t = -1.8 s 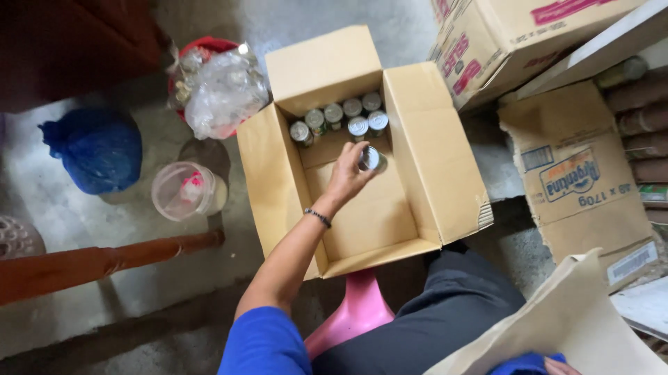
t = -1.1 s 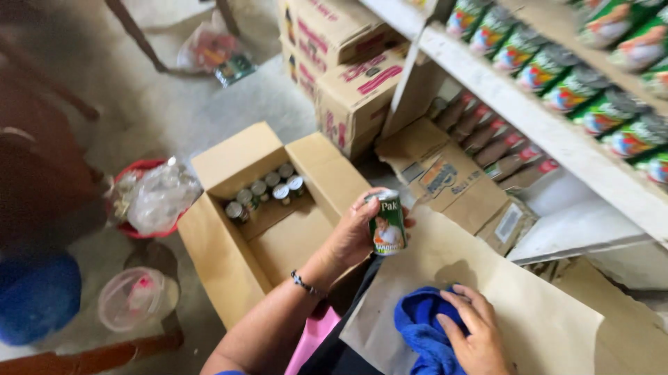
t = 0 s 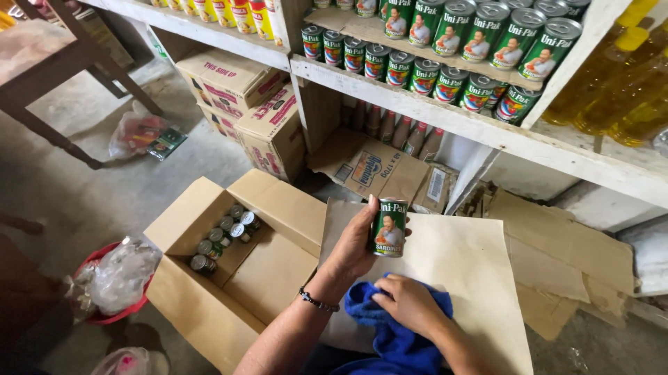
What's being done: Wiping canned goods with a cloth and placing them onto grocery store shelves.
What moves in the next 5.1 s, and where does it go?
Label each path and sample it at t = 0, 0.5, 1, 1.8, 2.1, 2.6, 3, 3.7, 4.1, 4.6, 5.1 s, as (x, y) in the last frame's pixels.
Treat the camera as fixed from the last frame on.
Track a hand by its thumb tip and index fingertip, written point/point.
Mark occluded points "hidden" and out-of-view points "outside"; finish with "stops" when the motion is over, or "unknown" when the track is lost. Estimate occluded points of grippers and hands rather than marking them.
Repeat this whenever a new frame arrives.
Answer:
green Uni-Pak sardine can: (390, 227) (404, 224) (438, 236) (433, 224) (423, 233) (409, 231) (401, 247) (383, 233) (416, 245) (389, 232) (411, 238)
blue cloth: (397, 321) (433, 289) (440, 294) (426, 295) (428, 290) (425, 294) (420, 303) (433, 299) (424, 295) (449, 328) (420, 280)
left hand: (370, 199)/(397, 208) (378, 195)/(407, 198) (432, 224)/(454, 223) (423, 209)/(437, 208) (402, 202)/(432, 205) (387, 204)/(410, 223) (410, 236)/(411, 236) (359, 205)/(382, 215) (403, 220)/(419, 216) (369, 208)/(389, 204) (415, 248)/(413, 219)
right hand: (375, 297)/(377, 289) (461, 255)/(459, 233) (458, 232)/(465, 198) (434, 240)/(449, 206) (446, 229)/(445, 208) (416, 259)/(422, 228) (416, 261)/(423, 245) (434, 289)/(430, 272) (416, 276)/(425, 226) (427, 305)/(424, 268) (393, 268)/(412, 237)

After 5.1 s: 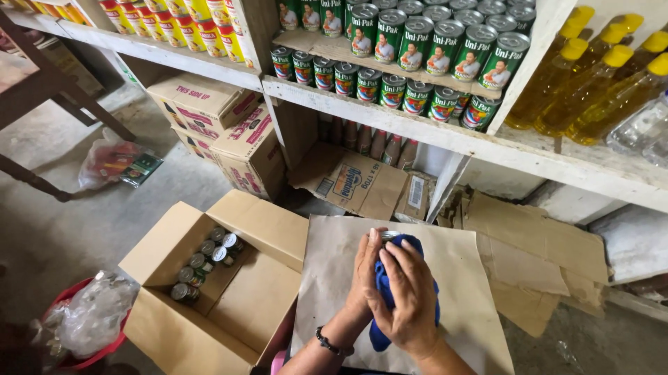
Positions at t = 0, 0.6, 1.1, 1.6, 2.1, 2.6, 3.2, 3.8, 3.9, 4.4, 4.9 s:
green Uni-Pak sardine can: (386, 250) (373, 254) (341, 244) (344, 280) (355, 284) (346, 270) (365, 312) (350, 309) (337, 305) (362, 331) (366, 312)
blue cloth: (397, 292) (402, 298) (381, 308) (388, 314) (399, 284) (392, 276) (406, 271) (401, 291) (402, 286) (464, 289) (459, 274)
left hand: (391, 260)/(387, 231) (375, 242)/(383, 244) (316, 221)/(340, 232) (345, 258)/(351, 262) (361, 267)/(366, 256) (346, 254)/(369, 231) (371, 284)/(380, 276) (354, 288)/(370, 268) (343, 284)/(361, 259) (373, 324)/(395, 276) (379, 312)/(396, 274)
right hand: (370, 282)/(385, 249) (394, 242)/(392, 234) (383, 307)/(374, 267) (383, 297)/(383, 275) (419, 248)/(426, 250) (396, 290)/(410, 254) (421, 318)/(409, 323) (423, 283)/(434, 283) (448, 272)/(445, 265) (487, 257)/(477, 250) (517, 240)/(511, 238)

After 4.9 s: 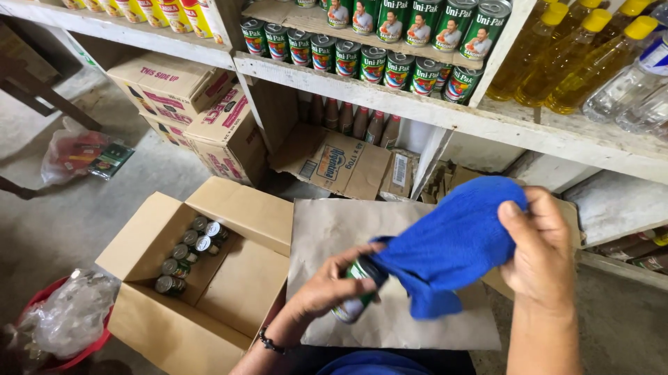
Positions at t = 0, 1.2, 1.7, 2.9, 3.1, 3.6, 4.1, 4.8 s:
green Uni-Pak sardine can: (358, 289) (303, 261) (319, 267) (362, 275) (365, 280) (338, 259) (346, 243) hidden
blue cloth: (449, 245) (415, 220) (403, 267) (417, 284) (414, 280) (428, 287) (427, 290) (399, 244)
left hand: (371, 287)/(386, 249) (301, 275)/(331, 234) (324, 251)/(335, 240) (372, 257)/(372, 250) (376, 263)/(377, 256) (340, 234)/(340, 231) (332, 220)/(348, 222) (385, 204)/(403, 194)
right hand: (505, 208)/(499, 206) (496, 281)/(494, 249) (456, 252)/(462, 231) (479, 286)/(482, 325) (437, 282)/(452, 276) (432, 248)/(440, 210) (395, 259)/(395, 240) (391, 218)/(406, 178)

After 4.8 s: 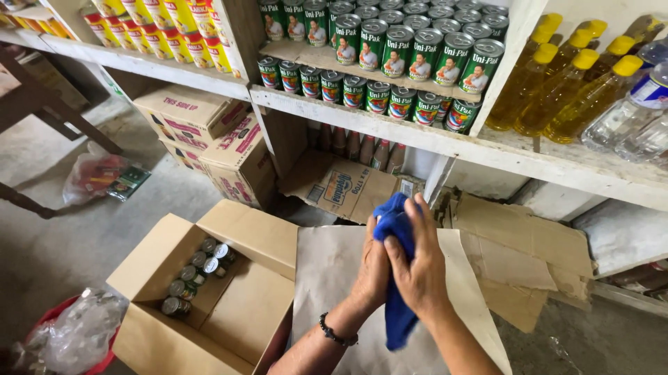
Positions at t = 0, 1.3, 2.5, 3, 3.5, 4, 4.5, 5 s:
green Uni-Pak sardine can: hidden (378, 250) (377, 239) (368, 237) (368, 234) (359, 239) (362, 234) (367, 243)
blue cloth: (397, 266) (395, 286) (392, 266) (384, 266) (379, 278) (389, 243) (398, 250) (422, 262)
left hand: (382, 226)/(401, 217) (360, 218)/(381, 217) (363, 213)/(374, 221) (348, 211)/(369, 226) (345, 207)/(369, 217) (342, 214)/(363, 227) (341, 219)/(374, 225) (377, 251)/(366, 220)
right hand: (388, 240)/(403, 202) (397, 212)/(379, 203) (390, 208)/(390, 190) (383, 220)/(382, 195) (389, 224)/(382, 207) (368, 250)/(366, 229) (370, 280)/(353, 266) (440, 239)/(431, 230)

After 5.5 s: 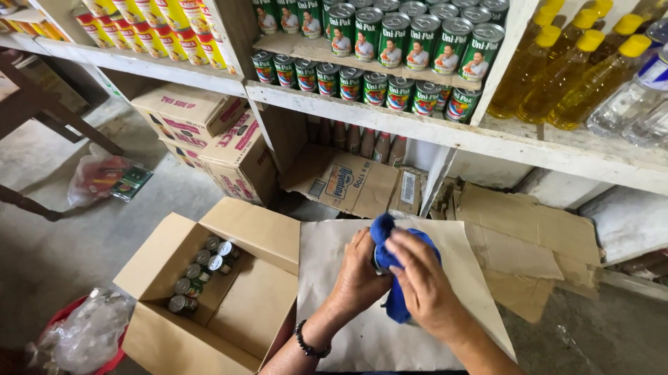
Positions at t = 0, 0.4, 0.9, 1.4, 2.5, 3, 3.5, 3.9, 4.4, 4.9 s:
green Uni-Pak sardine can: (380, 257) (378, 259) (368, 246) (364, 245) hidden (348, 231) (369, 255) (368, 254) (366, 253) (354, 234)
blue cloth: (405, 266) (405, 252) (412, 281) (383, 270) (367, 278) (364, 283) (385, 276) (371, 282) (382, 273) (365, 277)
left hand: (396, 265)/(393, 234) (394, 267)/(385, 238) (378, 252)/(370, 227) (377, 248)/(367, 224) (339, 221)/(356, 234) (331, 221)/(352, 234) (343, 228)/(371, 242) (339, 223)/(356, 236) (344, 223)/(371, 237) (333, 212)/(356, 224)
right hand: (391, 268)/(388, 241) (382, 255)/(371, 241) (384, 267)/(381, 248) (373, 229)/(370, 213) (367, 237)/(365, 208) (356, 262)/(353, 239) (387, 220)/(380, 205) (353, 263)/(355, 235) (386, 218)/(381, 206) (373, 240)/(374, 222)

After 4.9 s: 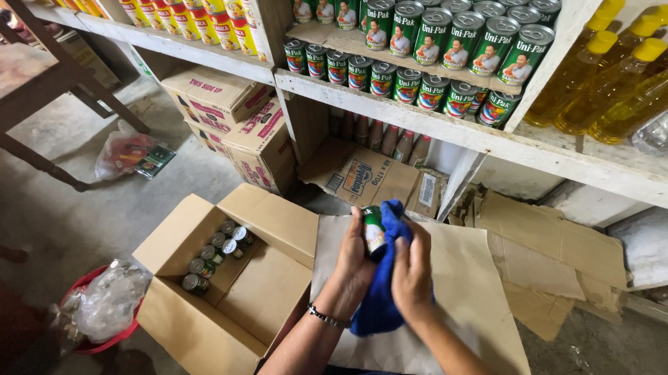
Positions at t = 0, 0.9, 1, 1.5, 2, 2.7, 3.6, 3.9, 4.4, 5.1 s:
green Uni-Pak sardine can: (373, 232) (356, 207) (355, 205) (370, 200) (379, 188) (353, 81) (343, 11) (348, 5) (347, 11) (347, 11)
blue cloth: (385, 276) (410, 317) (408, 317) (398, 316) (398, 316) hidden hidden hidden hidden (381, 274)
left hand: (353, 208)/(376, 222) (346, 197)/(356, 192) (348, 197)/(355, 186) (374, 188)/(366, 183) (380, 202)/(373, 184) (357, 109)/(347, 79) (343, 24)/(333, 15) (349, 22)/(340, 6) (336, 65)/(323, 42) (377, 264)/(364, 254)
right hand: (394, 240)/(397, 221) (381, 299)/(383, 263) (372, 325)/(366, 294) (378, 220)/(382, 198) (384, 202)/(386, 192) (350, 104)/(361, 88) (354, 41)/(356, 11) (355, 45)/(353, 14) (350, 113)/(347, 100) (385, 265)/(384, 260)

